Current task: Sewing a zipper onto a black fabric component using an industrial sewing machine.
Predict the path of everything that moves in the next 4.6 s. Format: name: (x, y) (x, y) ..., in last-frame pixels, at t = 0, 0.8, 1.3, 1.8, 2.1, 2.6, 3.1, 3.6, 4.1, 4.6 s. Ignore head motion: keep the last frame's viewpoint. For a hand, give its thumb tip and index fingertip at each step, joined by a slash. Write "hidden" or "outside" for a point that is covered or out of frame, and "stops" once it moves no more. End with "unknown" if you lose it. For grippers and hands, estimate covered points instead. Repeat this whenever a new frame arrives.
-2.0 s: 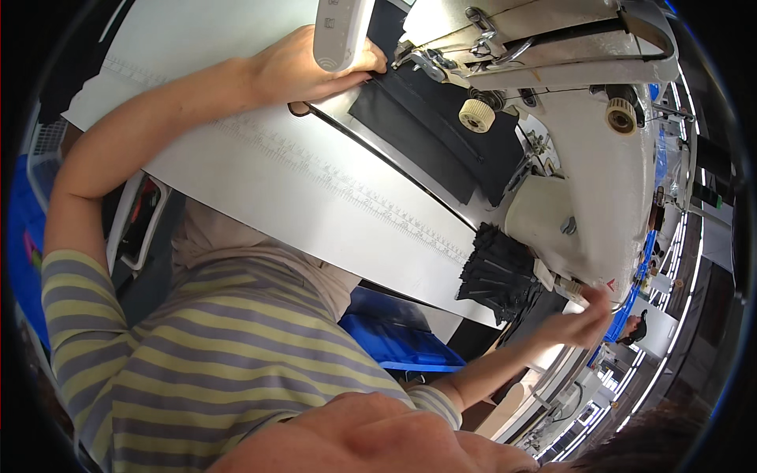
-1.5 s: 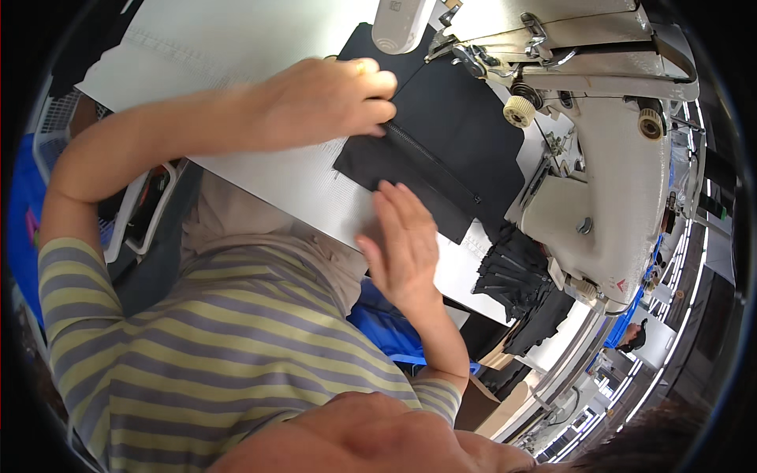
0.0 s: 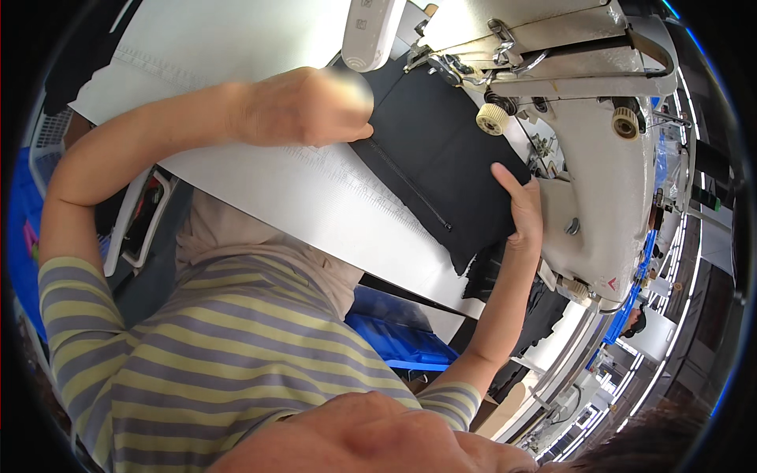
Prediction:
black fabric panel with zipper: (432, 154) (450, 117) (447, 116) (447, 107) (450, 108) (454, 107) (452, 111) (452, 114) (453, 115) (453, 109)
left hand: (333, 125)/(364, 123) (364, 80)/(390, 73) (367, 80)/(393, 77) (362, 79)/(391, 68) (379, 77)/(393, 71) (380, 77)/(391, 71) (374, 83)/(396, 73) (366, 88)/(388, 72) (362, 88)/(389, 74) (366, 82)/(390, 67)
right hand: (504, 159)/(497, 145) (640, 293)/(647, 306) (626, 303)/(629, 293) (633, 289)/(630, 285) (631, 302)/(633, 293) (617, 312)/(629, 303) (628, 303)/(625, 293) (638, 319)/(638, 311) (422, 117)/(423, 95) (420, 105)/(415, 84)

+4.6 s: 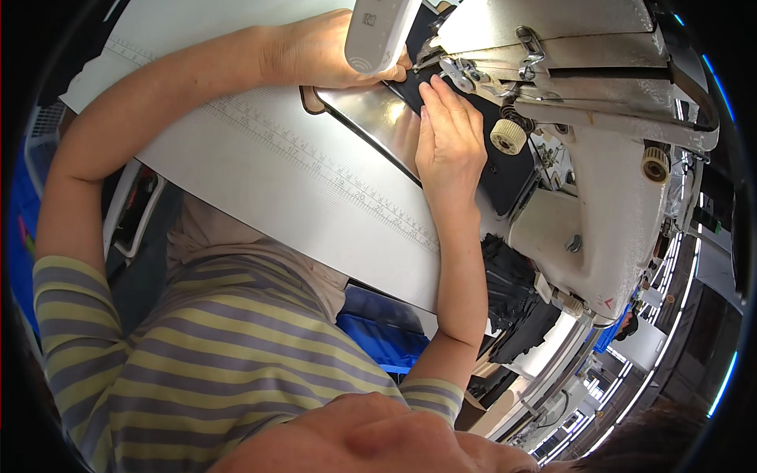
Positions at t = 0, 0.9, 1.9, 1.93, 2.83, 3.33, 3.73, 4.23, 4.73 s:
black fabric panel with zipper: (461, 116) (473, 120) (390, 183) (394, 183) (380, 173) (379, 178) (378, 177) (382, 176) (384, 180)
left hand: (372, 81)/(398, 67) (382, 83)/(409, 72) (356, 191)/(384, 180) (353, 176)/(382, 168) (387, 116)/(411, 81) (383, 120)/(411, 84) (387, 109)/(411, 80) (371, 115)/(400, 87) (378, 115)/(405, 86)
right hand: (427, 110)/(423, 87) (437, 136)/(438, 111) (624, 317)/(624, 306) (626, 316)/(626, 307) (613, 323)/(617, 315) (609, 325)/(613, 313) (606, 329)/(610, 312) (622, 320)/(617, 312) (592, 334)/(588, 328)

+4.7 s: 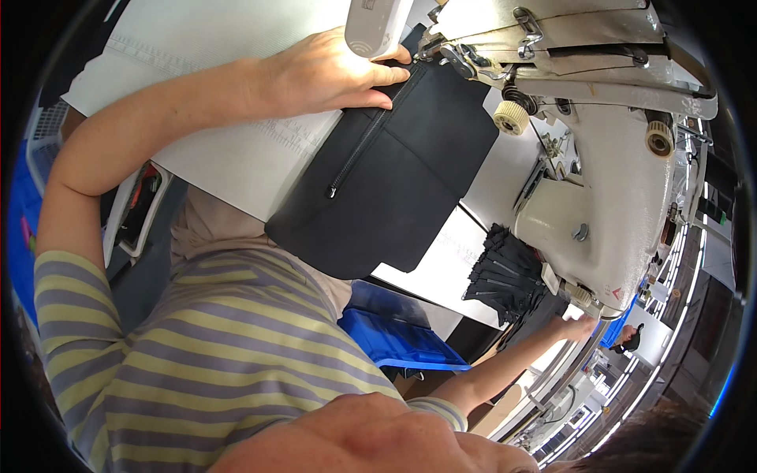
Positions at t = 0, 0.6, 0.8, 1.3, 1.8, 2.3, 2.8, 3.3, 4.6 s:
black fabric panel with zipper: (386, 168) (382, 164) (382, 162) (380, 162) (389, 149) (411, 152) (414, 149) (393, 168) (391, 150)
yellow-tipped swing-arm seam guide: hidden hidden hidden (456, 63) (452, 80) stops
left hand: (377, 103)/(403, 74) (377, 106)/(403, 75) (378, 104)/(403, 73) (381, 95)/(396, 69) (329, 124)/(363, 86) (352, 191)/(327, 167) (351, 191)/(317, 167) (288, 216)/(331, 199) (357, 110)/(377, 92)
right hand: (598, 322)/(595, 317) (405, 106)/(419, 78) (406, 103)/(421, 75) (428, 103)/(445, 68) (357, 258)/(380, 189) (378, 310)/(390, 296) (350, 248)/(364, 221) (369, 283)/(370, 261) (350, 218)/(330, 189)

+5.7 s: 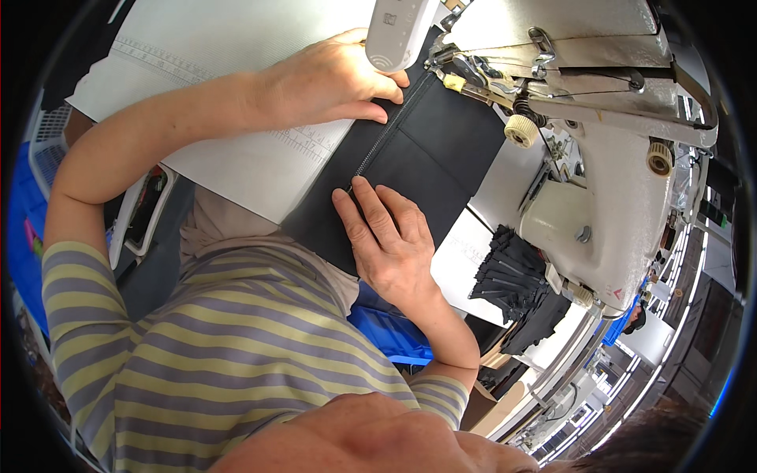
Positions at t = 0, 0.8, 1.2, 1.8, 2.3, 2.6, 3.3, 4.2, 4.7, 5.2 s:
black fabric panel with zipper: (402, 156) (406, 151) (409, 142) (420, 122) (426, 110) (428, 103) (424, 116) (423, 100) (425, 101) (451, 111)
left hand: (371, 115)/(389, 97) (377, 107)/(403, 95) (369, 117)/(399, 94) (372, 113)/(403, 88) (377, 113)/(406, 86) (381, 108)/(408, 84) (380, 110)/(402, 88) (394, 85)/(412, 74) (398, 81)/(414, 72) (404, 86)/(422, 78)
right hand: (353, 227)/(343, 192) (366, 208)/(350, 181) (371, 201)/(354, 173) (379, 181)/(372, 147) (392, 161)/(386, 129) (406, 150)/(393, 114) (467, 124)/(460, 117) (429, 103)/(437, 78) (432, 101)/(441, 76) (645, 306)/(643, 307)

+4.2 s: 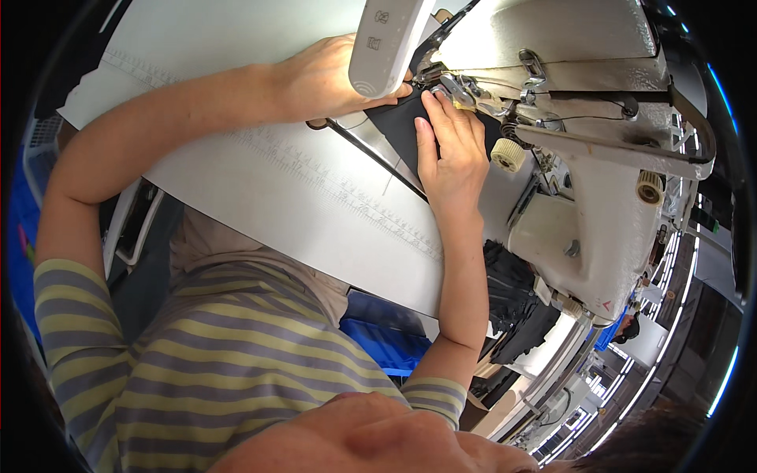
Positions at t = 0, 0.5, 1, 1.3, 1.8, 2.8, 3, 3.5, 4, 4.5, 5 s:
black fabric panel with zipper: (412, 116) (414, 117) (439, 127) (433, 124) (433, 125) (430, 148) (419, 169) (405, 171) (407, 167) (416, 170) (417, 168)
left hand: (383, 102)/(401, 90) (386, 97)/(403, 88) (392, 102)/(411, 94) (382, 98)/(400, 88) (384, 99)/(403, 86) (364, 88)/(387, 70) (373, 129)/(400, 90) (364, 128)/(401, 98) (362, 137)/(400, 103) (366, 134)/(403, 93) (371, 130)/(409, 88)
right hand: (418, 120)/(426, 94) (421, 117)/(430, 92) (635, 313)/(633, 314) (606, 324)/(607, 305) (621, 324)/(617, 309) (511, 166)/(527, 170) (458, 246)/(464, 264) (416, 93)/(423, 89) (497, 211)/(515, 201) (625, 298)/(621, 296) (630, 301)/(625, 303)

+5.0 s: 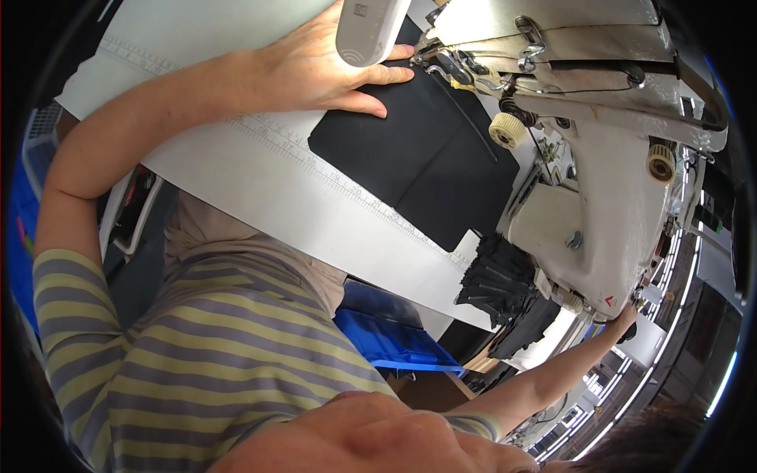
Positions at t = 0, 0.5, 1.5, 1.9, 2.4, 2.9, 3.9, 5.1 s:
black fabric panel with zipper: (414, 151) (418, 147) (321, 242) (334, 232) (329, 230) (339, 155) (185, 165) hidden
metal thread snips: (524, 190) (524, 190) (529, 199) (399, 160) (475, 159) (531, 178) stops
left hand: (367, 113)/(405, 71) (358, 100)/(401, 69) (233, 229)/(266, 239) (242, 233)/(282, 246) (216, 253)/(255, 259) (295, 64)/(314, 44) (104, 153)/(101, 146) unknown
right hand: (631, 297)/(626, 298) (572, 278)/(588, 265) (537, 212)/(537, 188) (404, 176)/(402, 138) (471, 177)/(488, 154) (457, 171)/(453, 165) (476, 137)/(453, 127) (463, 128)/(454, 118)

